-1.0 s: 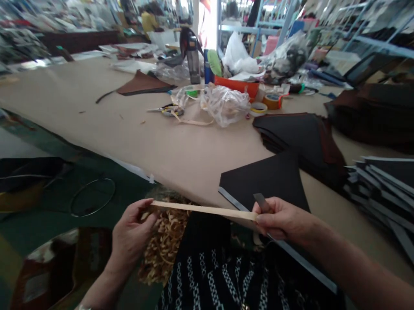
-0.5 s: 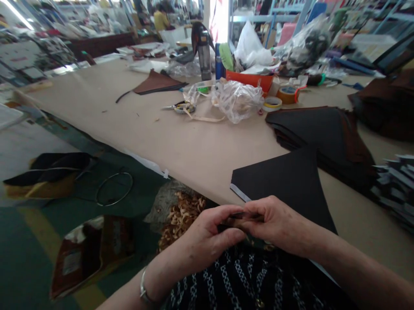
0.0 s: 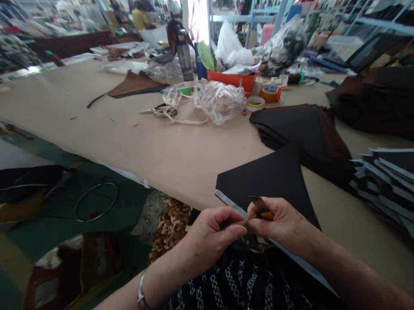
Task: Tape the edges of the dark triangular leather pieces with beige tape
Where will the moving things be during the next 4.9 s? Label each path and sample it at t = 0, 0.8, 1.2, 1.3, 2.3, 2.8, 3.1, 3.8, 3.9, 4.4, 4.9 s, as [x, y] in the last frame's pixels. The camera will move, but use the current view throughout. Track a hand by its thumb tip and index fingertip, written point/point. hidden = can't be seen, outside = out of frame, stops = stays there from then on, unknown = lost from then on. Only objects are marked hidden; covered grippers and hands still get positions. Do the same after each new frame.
beige tape strip: [242, 224] [259, 209] [255, 206] [256, 205] [246, 209] [244, 210] [247, 211] [236, 186] [237, 185] [258, 194] [270, 198]
yellow-handled blade: [261, 209] [280, 195] [277, 192] [276, 192] [269, 198] [266, 201] [277, 198] [297, 200] [295, 231] [323, 219] [291, 192]
dark triangular leather piece: [272, 183] [272, 183] [272, 183] [272, 183] [272, 183] [272, 183] [272, 183] [270, 210] [268, 213] [282, 227] [282, 227]
left hand: [247, 230]/[246, 230] [262, 208]/[258, 222] [255, 208]/[253, 203] [254, 211]/[254, 211] [247, 204]/[242, 202] [241, 215]/[249, 205] [241, 215]/[243, 223] [231, 186]/[230, 190] [230, 184]/[229, 189] [252, 195]/[245, 203] [264, 199]/[257, 208]
right hand: [248, 225]/[252, 229] [264, 206]/[263, 209] [263, 206]/[266, 211] [262, 205]/[266, 213] [254, 209]/[254, 218] [250, 209]/[249, 217] [263, 208]/[258, 213] [302, 200]/[294, 192] [304, 226]/[295, 218] [308, 230]/[306, 233] [282, 200]/[282, 203]

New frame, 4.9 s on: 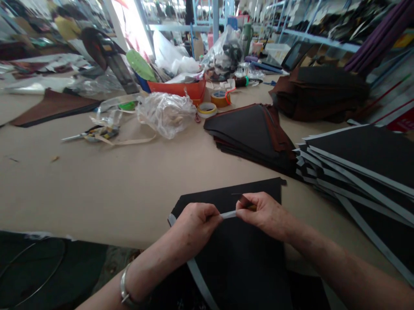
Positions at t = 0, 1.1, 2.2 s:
beige tape strip: [226, 215] [219, 196] [220, 190]
yellow-handled blade: [245, 202] [282, 170] [282, 173]
left hand: [220, 219]/[214, 232] [189, 201]/[181, 210] [194, 194]/[184, 203]
right hand: [238, 215]/[239, 217] [281, 178]/[285, 183] [280, 177]/[280, 177]

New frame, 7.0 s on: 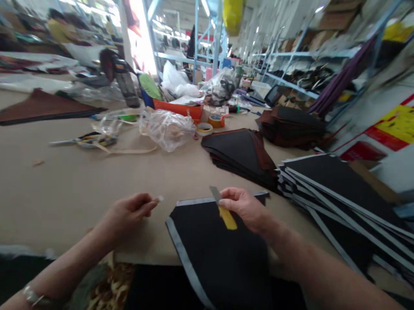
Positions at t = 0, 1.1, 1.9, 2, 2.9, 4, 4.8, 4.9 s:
beige tape strip: [157, 200] hidden [155, 201] [155, 202] [157, 200] [234, 242] [231, 232] [232, 232]
yellow-handled blade: [223, 208] outside [246, 166] [243, 164] [247, 183] [263, 223] [295, 231] [293, 232]
dark triangular leather piece: [220, 248] [374, 133] [335, 190] stops
dark triangular leather piece: [234, 148] [234, 148] [235, 145] [232, 145] [227, 152] [225, 197] stops
right hand: [218, 203]/[219, 201] outside/[413, 119] [247, 168]/[246, 164] [244, 168]/[245, 163] [249, 176]/[244, 180] [254, 239]/[257, 241] [288, 236]/[293, 244] [288, 236]/[292, 244]

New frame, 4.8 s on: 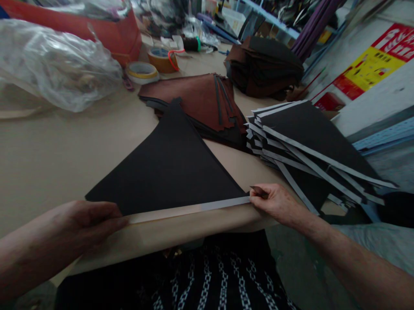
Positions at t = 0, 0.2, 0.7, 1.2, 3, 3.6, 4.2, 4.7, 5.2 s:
beige tape strip: [184, 210] [185, 210] [184, 209] [172, 213] [66, 233] [10, 245] outside outside outside
yellow-handled blade: [259, 192] [258, 192] [252, 190] hidden hidden [160, 249] [136, 233] [123, 241] [111, 242]
left hand: [128, 219]/[113, 238] [129, 219]/[114, 238] [133, 218]/[114, 235] [119, 221]/[102, 239] outside outside outside outside unknown
right hand: [251, 198]/[257, 205] [252, 198]/[256, 205] [250, 197]/[257, 199] [229, 203]/[227, 210] unknown

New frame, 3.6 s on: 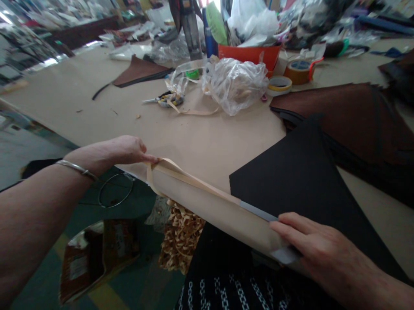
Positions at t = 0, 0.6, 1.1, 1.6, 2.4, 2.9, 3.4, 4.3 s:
beige tape strip: [202, 185] [194, 181] [187, 175] [179, 171] [168, 173] [166, 162] [162, 196] [257, 213]
yellow-handled blade: [287, 255] [255, 221] [248, 221] [240, 216] [257, 208] [236, 219] [239, 231] [354, 187]
dark triangular leather piece: [307, 181] [307, 181] [307, 181] [307, 181] [307, 181] [307, 181] [307, 181] [294, 189]
left hand: [159, 160]/[139, 163] [156, 157]/[130, 157] [148, 149]/[132, 154] unknown
right hand: [297, 241]/[272, 234] [266, 222]/[243, 208] [253, 208]/[242, 211] [245, 212]/[230, 200] [250, 201]/[246, 202] [235, 206]/[229, 192] [235, 209]/[227, 194] [345, 199]/[348, 198]

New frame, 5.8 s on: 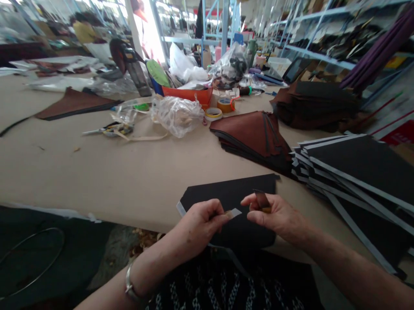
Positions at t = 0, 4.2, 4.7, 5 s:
beige tape strip: [231, 214] [141, 196] [136, 201] [136, 200]
yellow-handled blade: [262, 201] [228, 197] [200, 206] [191, 194]
left hand: [232, 215]/[220, 226] [78, 208]/[64, 224] [67, 208]/[48, 223] unknown
right hand: [248, 218]/[243, 209] [233, 191]/[218, 191] [207, 202]/[189, 194] [196, 200]/[186, 193]

